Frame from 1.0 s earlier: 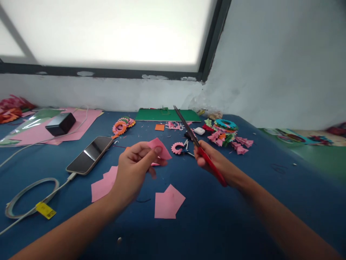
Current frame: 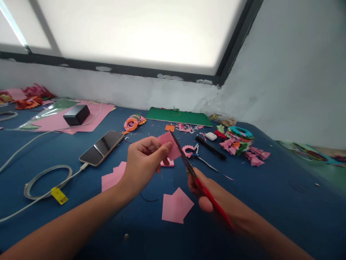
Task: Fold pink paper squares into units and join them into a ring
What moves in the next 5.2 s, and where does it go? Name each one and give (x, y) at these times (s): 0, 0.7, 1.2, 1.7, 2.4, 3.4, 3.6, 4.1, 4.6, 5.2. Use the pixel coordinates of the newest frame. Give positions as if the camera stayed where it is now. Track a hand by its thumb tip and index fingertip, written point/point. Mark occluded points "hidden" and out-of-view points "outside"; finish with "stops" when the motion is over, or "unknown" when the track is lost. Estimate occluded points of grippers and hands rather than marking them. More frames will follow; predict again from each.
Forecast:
scissors with red and yellow handles: (195, 177) (194, 177) (195, 175) (194, 178) (193, 179) (197, 159) stops
pink paper square for folding: (170, 146) (169, 146) (168, 145) (168, 146) (165, 143) (170, 144) (176, 154) (184, 170) (182, 177) (177, 183)
left hand: (171, 143)/(164, 156) (170, 143)/(164, 156) (169, 142)/(161, 154) (169, 142)/(160, 156) (166, 141)/(159, 154) (168, 139)/(169, 150) (176, 154)/(175, 160) (181, 170)/(181, 170) (180, 168)/(177, 177) (175, 173)/(167, 177)
right hand: (205, 202)/(194, 190) (192, 190)/(194, 194) (201, 192)/(194, 192) (200, 198)/(194, 195) (199, 201)/(194, 196) (194, 167)/(200, 163) (198, 164)/(200, 157) (183, 174)/(181, 181) (184, 171)/(189, 185) (182, 177)/(184, 178)

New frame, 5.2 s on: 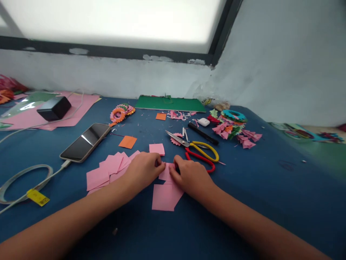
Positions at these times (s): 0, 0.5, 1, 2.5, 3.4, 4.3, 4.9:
left hand: (165, 163)/(158, 167) (163, 166)/(159, 172) (162, 164)/(157, 168) (166, 172)/(164, 173) (167, 175)/(165, 175) stops
right hand: (173, 166)/(175, 167) (171, 167)/(173, 167) (170, 164)/(173, 167) (172, 169)/(169, 168) (174, 171)/(168, 168) (174, 175)/(167, 170) (173, 174)/(167, 172)

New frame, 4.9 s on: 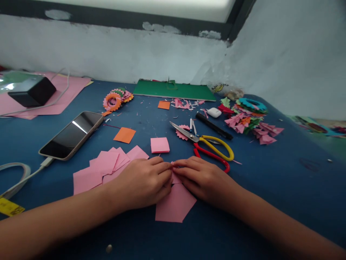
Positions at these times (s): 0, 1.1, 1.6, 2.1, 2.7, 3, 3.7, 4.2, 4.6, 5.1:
left hand: (171, 180)/(170, 177) (166, 173)/(174, 172) (167, 178)/(174, 175) (167, 178)/(174, 174) (171, 198)/(177, 176) (178, 210)/(177, 175) (179, 222)/(168, 185) (172, 174)/(167, 179) (174, 170)/(165, 175) (169, 181)/(171, 181)
right hand: (180, 177)/(172, 172) (182, 176)/(173, 172) (182, 176)/(174, 173) (181, 176)/(174, 172) (182, 173)/(176, 170) (179, 171)/(172, 162) (176, 178)/(170, 164) (181, 174)/(181, 176) (179, 170)/(185, 176) (181, 174)/(176, 175)

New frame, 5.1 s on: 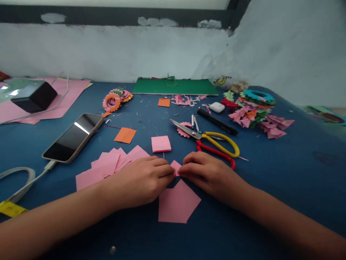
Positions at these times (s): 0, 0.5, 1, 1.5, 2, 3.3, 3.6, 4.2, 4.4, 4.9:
pink paper square for folding: (176, 168) (178, 171) (178, 170) (176, 169) (176, 168) (175, 169) (176, 174) (179, 183) (179, 184) (178, 187)
left hand: (171, 181)/(174, 181) (163, 188)/(169, 186) (173, 180)/(174, 176) (173, 178)/(169, 180) (174, 170)/(169, 175) (167, 171)/(171, 169) (163, 174)/(171, 181) (170, 188)/(173, 185) (170, 190)/(169, 190) (171, 195)/(168, 196)
right hand: (184, 173)/(179, 174) (193, 175)/(190, 181) (185, 179)/(182, 172) (184, 177)/(181, 173) (182, 172)/(182, 174) (188, 168)/(175, 171) (191, 175)/(182, 180) (192, 184)/(186, 191) (190, 191)/(186, 192) (181, 196)/(184, 196)

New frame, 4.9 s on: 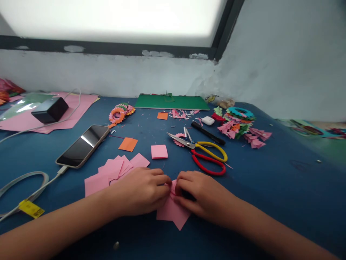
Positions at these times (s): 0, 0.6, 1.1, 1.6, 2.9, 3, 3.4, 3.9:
pink paper square for folding: (174, 189) (174, 184) (176, 182) (173, 180) (169, 181) stops
left hand: (168, 195)/(165, 197) (171, 186)/(174, 181) (176, 188)/(175, 179) (167, 180)/(170, 181) (167, 182)/(165, 175) (167, 179)/(164, 173) (165, 182)/(164, 176) (165, 181)/(163, 178)
right hand: (177, 197)/(179, 198) (180, 184)/(179, 188) (179, 183)/(181, 183) (177, 181)/(175, 181) (166, 181)/(165, 173) (166, 182)/(165, 174) (170, 183)/(171, 179) (176, 177)/(170, 179)

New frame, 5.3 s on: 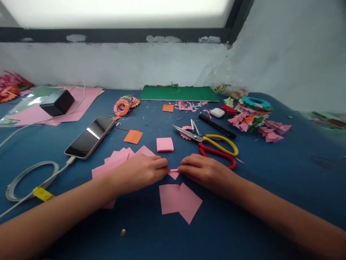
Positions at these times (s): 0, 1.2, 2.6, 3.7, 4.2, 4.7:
pink paper square for folding: (174, 173) (174, 173) (185, 204) (185, 165) (188, 168) (179, 182)
left hand: (163, 174)/(164, 174) (168, 170)/(165, 176) (189, 218)/(185, 203) (193, 171)/(188, 169) (185, 165)/(187, 167) (179, 181)/(176, 183)
right hand: (184, 172)/(177, 173) (182, 169)/(184, 174) (179, 209)/(193, 187) (191, 171)/(189, 175) (187, 169)/(186, 179) (181, 183)/(185, 180)

